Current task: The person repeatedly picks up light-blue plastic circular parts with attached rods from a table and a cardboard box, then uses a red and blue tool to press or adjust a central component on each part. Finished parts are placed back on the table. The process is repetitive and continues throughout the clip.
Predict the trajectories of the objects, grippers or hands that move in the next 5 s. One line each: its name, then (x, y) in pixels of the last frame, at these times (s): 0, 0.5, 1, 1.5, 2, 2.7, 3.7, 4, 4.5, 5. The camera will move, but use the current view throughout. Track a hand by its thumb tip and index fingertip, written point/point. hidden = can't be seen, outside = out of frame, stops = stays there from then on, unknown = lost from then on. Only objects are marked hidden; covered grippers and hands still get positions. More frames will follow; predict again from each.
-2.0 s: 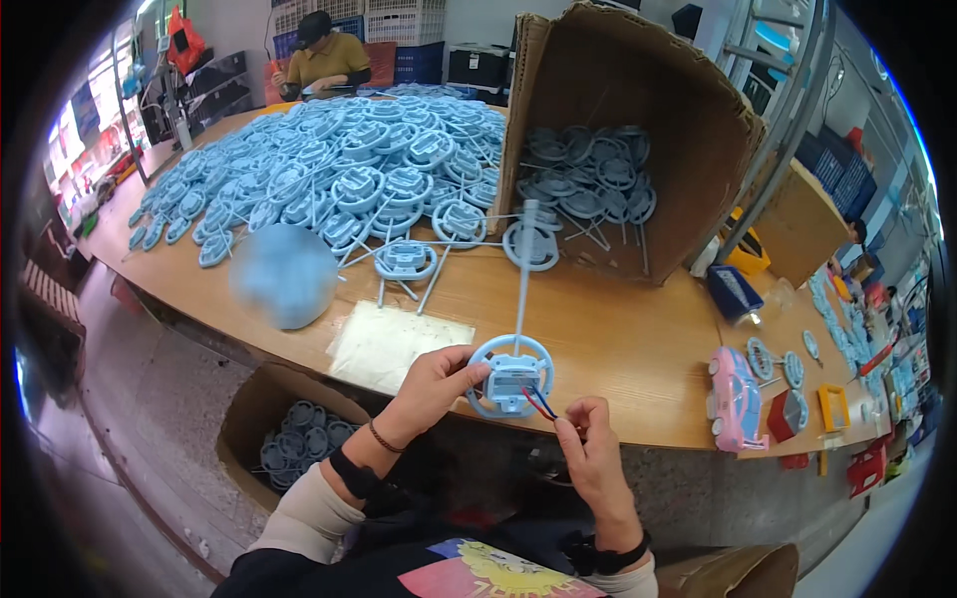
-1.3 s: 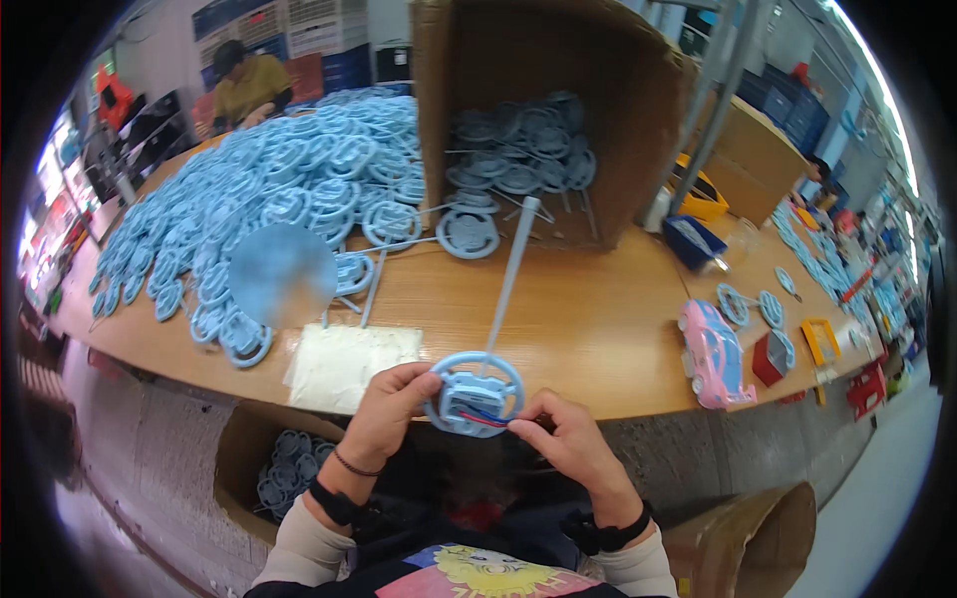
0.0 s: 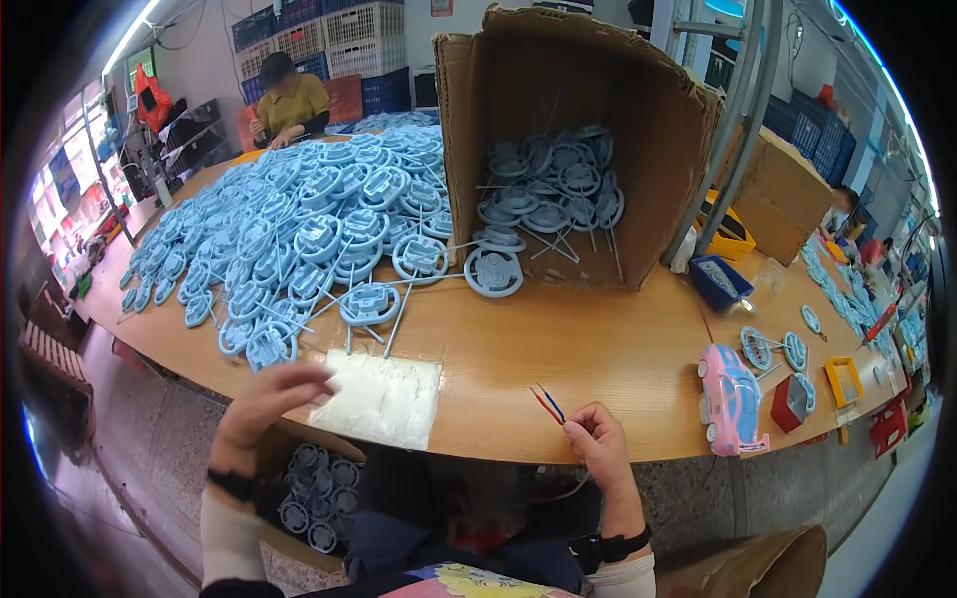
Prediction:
red and blue wire probe tool: (552, 407) (552, 406) (599, 386) (568, 416) (528, 451) (515, 465) (498, 471) (521, 443) (582, 441) (614, 415)
light-blue toy steering wheel with rod: (499, 239) (496, 247) (563, 377) (529, 423) (503, 426) (501, 447) (389, 447) (272, 502) hidden hidden
light-blue toy steering wheel with rod: (492, 271) (496, 284) (471, 324) (471, 324) (471, 324) (471, 324) (471, 324) (471, 324) (461, 325) (532, 428)
left hand: (316, 394)/(329, 376) (506, 272)/(505, 255) (509, 396)/(533, 384) (496, 427)/(511, 414) (477, 415)/(490, 405) (472, 421)/(503, 430) (371, 435)/(381, 423) (282, 415)/(281, 390) (498, 338)/(495, 311) (505, 453)/(513, 418)
right hand: (567, 424)/(572, 425) (565, 425)/(567, 424) (596, 403)/(588, 407) (564, 444)/(562, 434) (554, 465)/(562, 461) (543, 479)/(550, 474) (526, 484)/(531, 475) (542, 463)/(547, 457) (567, 464)/(569, 460) (583, 432)/(572, 432)

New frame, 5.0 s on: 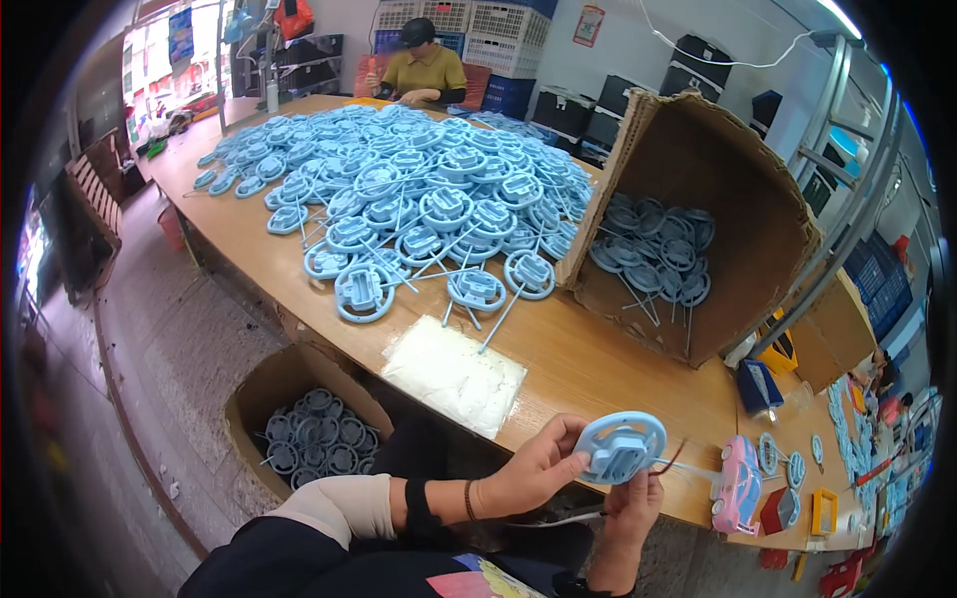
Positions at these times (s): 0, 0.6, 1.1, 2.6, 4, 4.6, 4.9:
red and blue wire probe tool: (665, 463) (570, 470) (551, 467) (539, 479) (643, 478) hidden hidden
light-blue toy steering wheel with rod: (619, 447) (545, 435) (548, 445) (541, 453) hidden hidden hidden
bunch of light-blue toy steering wheels: (653, 250) (653, 250) (653, 250) (653, 250) (669, 250) (640, 277) (625, 290)
left hand: (586, 462)/(599, 436) (525, 425)/(539, 415) (524, 429)/(534, 418) (515, 429)/(529, 422) (666, 260)/(660, 247) (603, 223)/(598, 207) (600, 227)/(597, 211)
right hand: (637, 469)/(626, 466) (591, 487)/(600, 483) (574, 483)/(582, 482) (557, 497)/(568, 493) (648, 490)/(647, 488) (626, 498)/(626, 495) (625, 500)/(621, 500)

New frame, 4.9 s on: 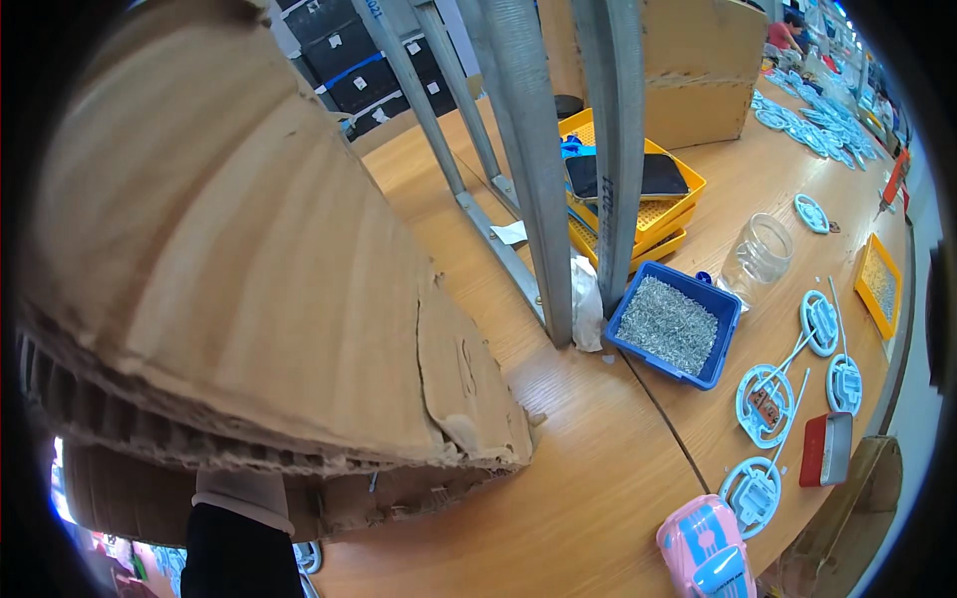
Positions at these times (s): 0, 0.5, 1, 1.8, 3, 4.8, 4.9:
bunch of light-blue toy steering wheels: (363, 418) (381, 452) (408, 514) (423, 515) (444, 509) (397, 578) (397, 578)
light-blue toy steering wheel with rod: hidden hidden hidden hidden (588, 591) outside outside
left hand: (306, 317)/(290, 301) (349, 365)/(335, 334) (320, 401)/(331, 364) (326, 310)/(307, 296) (421, 459)/(395, 395) outside outside

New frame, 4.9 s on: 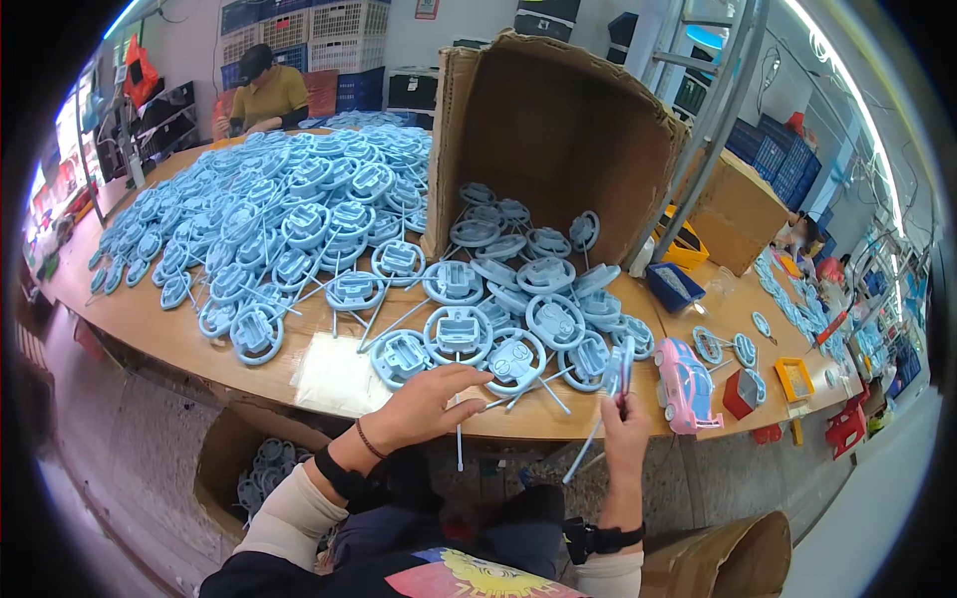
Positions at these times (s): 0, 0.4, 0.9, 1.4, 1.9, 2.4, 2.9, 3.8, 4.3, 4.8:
red and blue wire probe tool: (621, 402) (602, 462) (588, 390) (460, 443) (472, 461) (425, 472) (445, 458) (443, 471) (468, 480) (477, 461)
light-blue toy steering wheel with rod: (621, 371) (520, 418) (421, 398) (434, 414) (460, 433) (414, 445) (437, 436) (256, 479) hidden hidden
light-blue toy steering wheel with rod: (458, 335) (458, 335) (458, 335) (458, 335) (458, 335) (458, 335) (458, 335) (458, 335) (465, 341) (442, 304)
left hand: (481, 407)/(489, 378) (486, 405)/(501, 345) (390, 378)/(406, 379) (404, 405)/(420, 402) (431, 427)/(446, 417) (381, 436)/(392, 424) (408, 420)/(423, 411) (251, 445)/(249, 426) (469, 359)/(512, 318) (436, 287)/(437, 278)
right hand: (603, 399)/(607, 409) (570, 483)/(576, 486) (586, 417)/(582, 415) (491, 455)/(504, 452) (497, 466)/(509, 466) (452, 482)/(462, 473) (470, 472)/(479, 464) (467, 480)/(474, 472) (490, 490)/(497, 484) (494, 473)/(502, 466)

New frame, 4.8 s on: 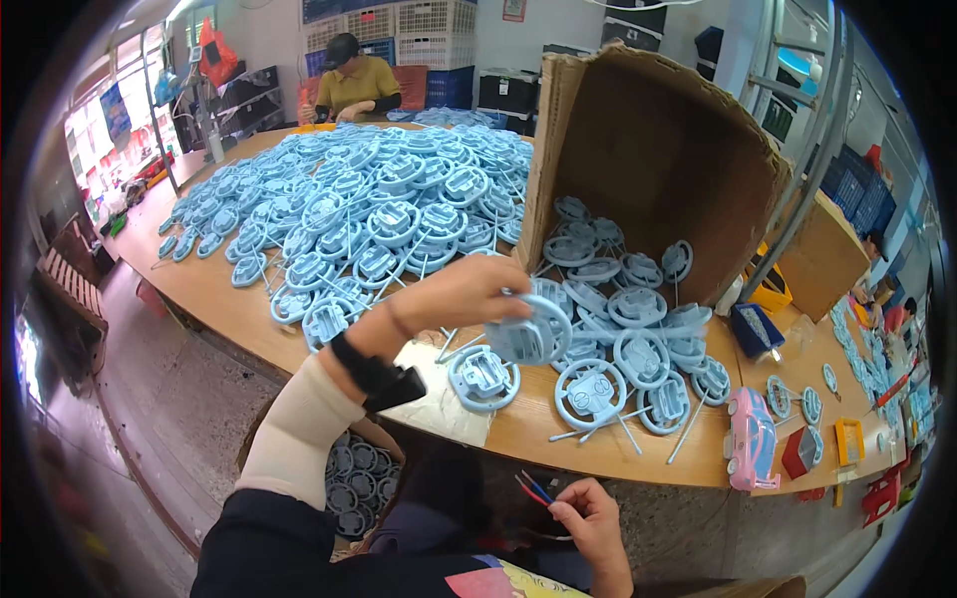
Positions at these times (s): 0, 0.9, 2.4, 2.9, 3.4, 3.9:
red and blue wire probe tool: (537, 490) (565, 451) (520, 461) (530, 458) stops
light-blue toy steering wheel with rod: (528, 329) (565, 428) (516, 439) (533, 436) stops
left hand: (525, 311)/(525, 301) (534, 414)/(544, 403) (490, 426)/(505, 419) (504, 419)/(520, 409) stops
right hand: (552, 504)/(561, 498) (584, 465)/(595, 467) (540, 474)/(561, 467) (549, 471)/(580, 456) (554, 471)/(578, 444) (554, 474)/(578, 432)

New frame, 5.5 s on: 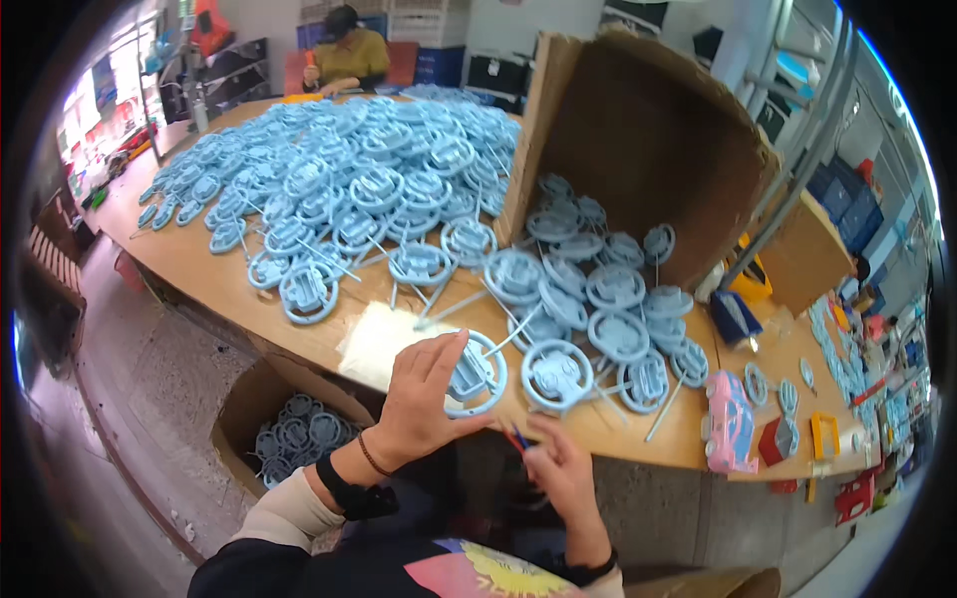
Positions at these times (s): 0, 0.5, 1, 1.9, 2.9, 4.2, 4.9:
red and blue wire probe tool: (519, 440) (494, 401) (473, 430) (494, 454) (546, 422) (520, 442) (518, 463)
light-blue toy steering wheel with rod: (470, 372) (465, 414) (440, 387) (494, 430) hidden hidden hidden
light-blue toy steering wheel with rod: (556, 374) (556, 374) (556, 374) (556, 374) (531, 395) (517, 419) (520, 438)
left hand: (485, 416)/(465, 335) (451, 388)/(437, 350) (410, 375)/(423, 369) (463, 412)/(490, 414) (446, 435)/(465, 421) (488, 411)/(501, 400) (494, 417)/(519, 425)
right hand: (526, 464)/(527, 447) (506, 416)/(497, 424) (496, 444)/(513, 399) (518, 469)/(536, 415) (542, 425)/(555, 411) (537, 454)/(563, 408) (536, 474)/(542, 449)

